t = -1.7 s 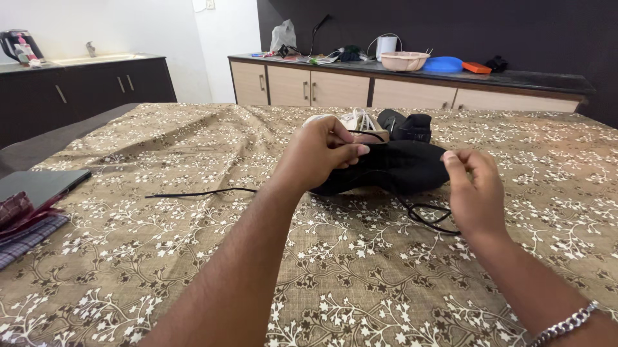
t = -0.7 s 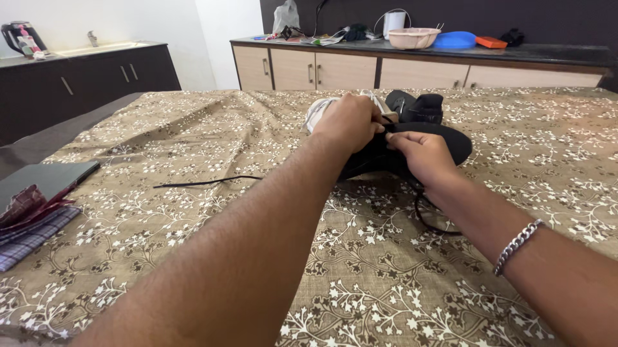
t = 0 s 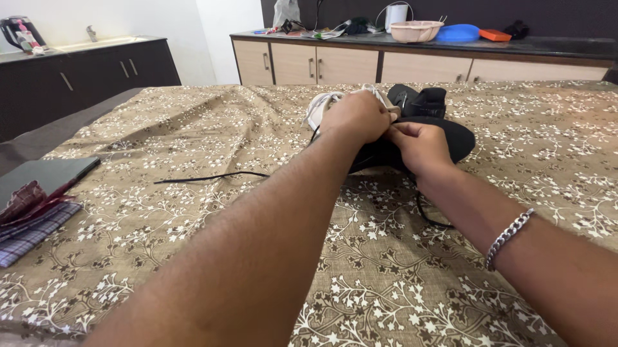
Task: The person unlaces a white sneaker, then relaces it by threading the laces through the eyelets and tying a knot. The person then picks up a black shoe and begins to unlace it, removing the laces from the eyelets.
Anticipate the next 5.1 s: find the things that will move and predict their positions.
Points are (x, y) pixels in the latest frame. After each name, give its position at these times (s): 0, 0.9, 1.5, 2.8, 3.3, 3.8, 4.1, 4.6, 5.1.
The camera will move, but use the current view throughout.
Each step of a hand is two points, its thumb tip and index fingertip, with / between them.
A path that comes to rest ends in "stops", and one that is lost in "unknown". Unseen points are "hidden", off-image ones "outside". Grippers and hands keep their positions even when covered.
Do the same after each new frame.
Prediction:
black shoelace: (390, 123) (330, 110) (319, 125) (358, 116) (361, 114) (354, 116) (333, 115) (319, 131) (364, 121)
left hand: (395, 116)/(381, 117) (100, 41)/(92, 23) (90, 178)/(98, 183) (358, 138)/(339, 117) (340, 102)/(339, 126) (314, 106)/(331, 134) (268, 145)/(267, 139) (193, 183)/(192, 186) (376, 95)/(370, 99)
right hand: (388, 130)/(385, 132) (371, 149)/(397, 123) (369, 160)/(398, 123) (390, 166)/(400, 150) (400, 142)/(414, 135) (373, 160)/(393, 125) (383, 165)/(413, 133) (396, 160)/(409, 150) (364, 139)/(350, 149)

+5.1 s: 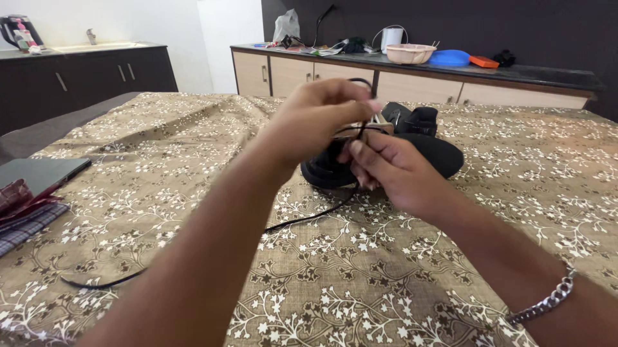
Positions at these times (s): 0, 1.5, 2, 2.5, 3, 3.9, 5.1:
black shoelace: (362, 130) (389, 138) (385, 137) (384, 136) (378, 134) (384, 140) (385, 163)
left hand: (375, 106)/(369, 110) (372, 161)/(377, 164) (373, 165)/(377, 164) (369, 165)/(377, 163) (367, 167)/(378, 166) (381, 173)/(374, 163) (393, 172)/(385, 189)
right hand: (362, 147)/(349, 156) (394, 144)/(388, 141) (389, 155)/(382, 147) (388, 154)/(379, 146) (389, 155)/(379, 146) (384, 158)/(378, 149) (402, 173)/(413, 163)

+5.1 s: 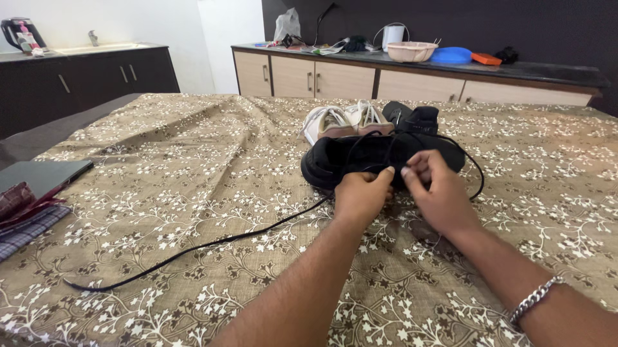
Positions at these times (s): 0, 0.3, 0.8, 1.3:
black shoelace: (384, 164) (379, 171) (352, 179) (314, 198)
left hand: (392, 173)/(385, 190) (382, 178)/(374, 191) (289, 171)/(296, 187) (121, 204)/(117, 213)
right hand: (402, 174)/(412, 164) (391, 185)/(399, 159) (388, 179)/(401, 161) (392, 178)/(398, 164)

